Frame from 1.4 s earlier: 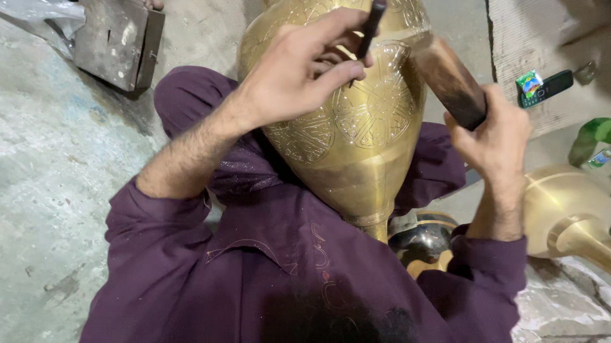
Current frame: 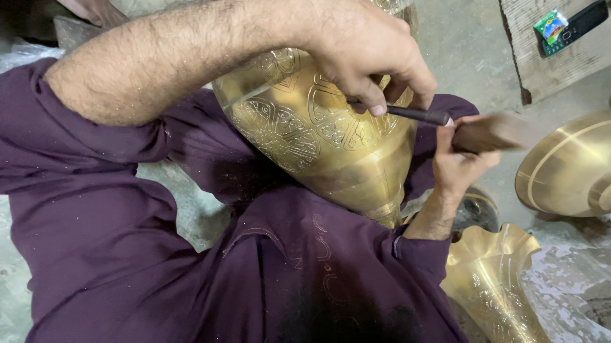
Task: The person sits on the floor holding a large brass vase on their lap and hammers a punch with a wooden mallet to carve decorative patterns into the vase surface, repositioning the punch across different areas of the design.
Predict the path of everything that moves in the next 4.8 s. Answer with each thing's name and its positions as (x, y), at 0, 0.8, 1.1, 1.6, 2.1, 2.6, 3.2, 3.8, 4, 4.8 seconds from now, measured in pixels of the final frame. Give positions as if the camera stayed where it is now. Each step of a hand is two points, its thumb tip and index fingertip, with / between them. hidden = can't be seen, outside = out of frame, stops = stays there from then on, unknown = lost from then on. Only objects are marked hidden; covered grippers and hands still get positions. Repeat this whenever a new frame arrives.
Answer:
dark metal punch: (401, 111) (387, 135) (382, 141) (379, 140) (378, 136) (384, 122) (393, 89) (388, 55) (385, 47) (388, 61)
wooden mallet: (485, 135) (471, 175) (434, 172) (469, 195) (435, 167) (490, 159) (474, 96) (545, 33) (545, 26) (556, 46)
left hand: (375, 118)/(415, 115) (361, 136)/(398, 147) (355, 137)/(393, 156) (353, 138)/(389, 153) (352, 135)/(389, 146) (357, 123)/(404, 137) (367, 99)/(409, 88) (367, 79)/(400, 45) (366, 71)/(395, 33) (369, 84)/(401, 51)
right hand: (447, 112)/(476, 108) (440, 110)/(469, 116) (443, 122)/(468, 132) (439, 127)/(461, 136) (436, 126)/(461, 133) (434, 116)/(460, 118) (447, 85)/(477, 79) (474, 50)/(506, 38) (479, 35)/(505, 28) (460, 45)/(503, 25)

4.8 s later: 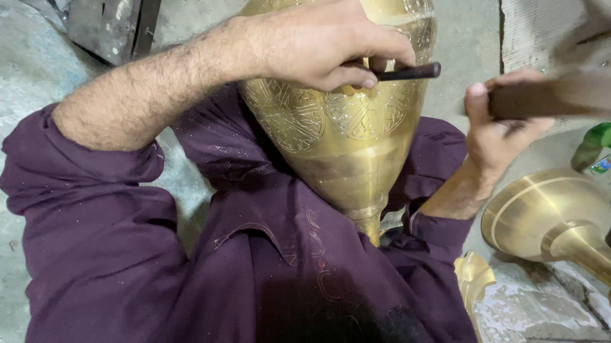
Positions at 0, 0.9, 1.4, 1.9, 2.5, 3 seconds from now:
dark metal punch: (395, 74) (411, 93) (399, 105) (400, 102) (403, 77) (397, 51)
wooden mallet: (544, 98) (452, 119) (516, 153) (488, 143) (493, 89) (539, 40)
left hand: (373, 92)/(409, 67) (382, 105)/(423, 99) (373, 110)/(414, 117) (375, 107)/(415, 109) (382, 94)/(425, 70) (375, 69)/(412, 26)
right hand: (461, 80)/(502, 69) (435, 128)/(460, 125) (443, 135)/(469, 135) (456, 129)/(487, 135) (481, 96)/(516, 88) (510, 71)/(539, 60)

